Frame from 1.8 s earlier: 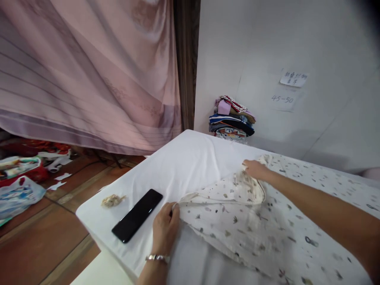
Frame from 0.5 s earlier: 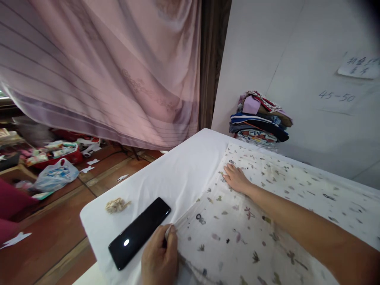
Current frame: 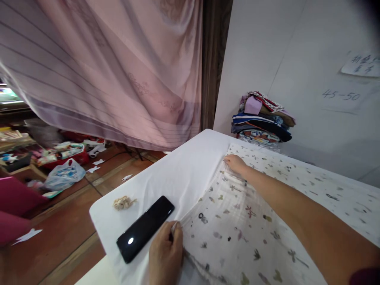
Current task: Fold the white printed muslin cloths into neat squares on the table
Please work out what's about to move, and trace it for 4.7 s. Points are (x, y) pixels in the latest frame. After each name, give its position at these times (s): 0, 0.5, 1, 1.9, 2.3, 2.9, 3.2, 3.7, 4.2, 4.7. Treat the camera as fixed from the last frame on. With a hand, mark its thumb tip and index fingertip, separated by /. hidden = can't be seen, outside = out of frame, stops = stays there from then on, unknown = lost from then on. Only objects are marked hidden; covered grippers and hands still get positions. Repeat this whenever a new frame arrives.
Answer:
white printed muslin cloth: (306, 206) (306, 206) (301, 202) (320, 222) (328, 227) (326, 232) (355, 259) outside outside outside
left hand: (180, 224)/(181, 229) (180, 225)/(181, 229) (178, 223)/(180, 228) (174, 225)/(177, 227) (175, 224)/(178, 228) (173, 224)/(176, 225) (173, 223)/(176, 220) (174, 221)/(175, 218) (183, 224)/(180, 220) outside
right hand: (227, 161)/(223, 161) (226, 161)/(224, 163) (226, 158)/(223, 157) (217, 182)/(214, 175) (218, 179)/(214, 181) (217, 187)/(212, 177) (227, 274)/(220, 240) outside unknown

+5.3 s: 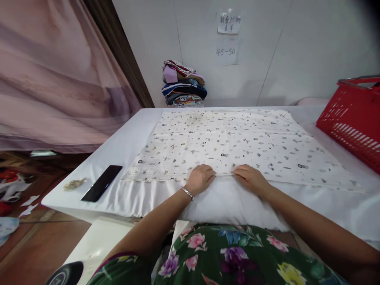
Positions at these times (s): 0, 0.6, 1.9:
left hand: (215, 176)/(215, 175) (213, 176)/(212, 178) (216, 184)/(216, 185)
right hand: (236, 175)/(231, 176) (236, 177)/(231, 177) (234, 181)/(231, 183)

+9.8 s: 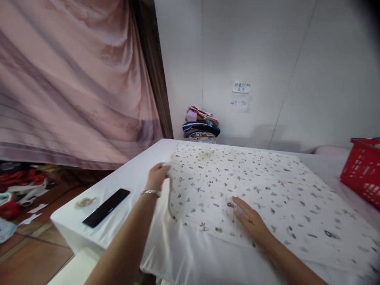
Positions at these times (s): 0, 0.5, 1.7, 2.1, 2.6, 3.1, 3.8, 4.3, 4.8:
white printed muslin cloth: (240, 184) (262, 192) (268, 186) (281, 192) (281, 188) (280, 187) (278, 192) (271, 186) (240, 197)
left hand: (173, 168)/(173, 167) (282, 228)/(282, 221) (229, 224)/(241, 217) (242, 230)/(250, 230) (252, 233)/(257, 231) (246, 230)/(250, 230) (234, 228)/(238, 226) (213, 192)/(213, 189) (181, 185)/(183, 182)
right hand: (237, 212)/(232, 200) (270, 198)/(266, 201) (361, 192)/(356, 192) outside outside outside outside outside/(375, 245) outside/(277, 240)

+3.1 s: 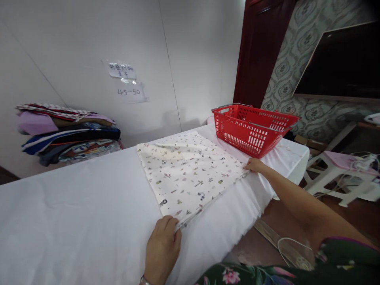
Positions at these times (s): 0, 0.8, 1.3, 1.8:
white printed muslin cloth: (190, 166) (190, 170) (180, 172) (158, 203)
left hand: (175, 229)/(179, 225) (166, 237)/(169, 231) (114, 234)/(114, 227) (46, 273)/(53, 261)
right hand: (245, 168)/(247, 168) (245, 170)/(246, 171) (237, 177)/(234, 167) (203, 255)/(198, 211)

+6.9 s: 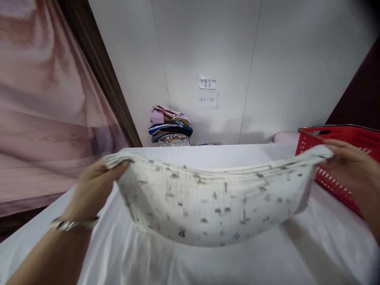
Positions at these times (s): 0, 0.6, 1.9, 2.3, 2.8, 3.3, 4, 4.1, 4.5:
white printed muslin cloth: (211, 156) (198, 119) (200, 184) stops

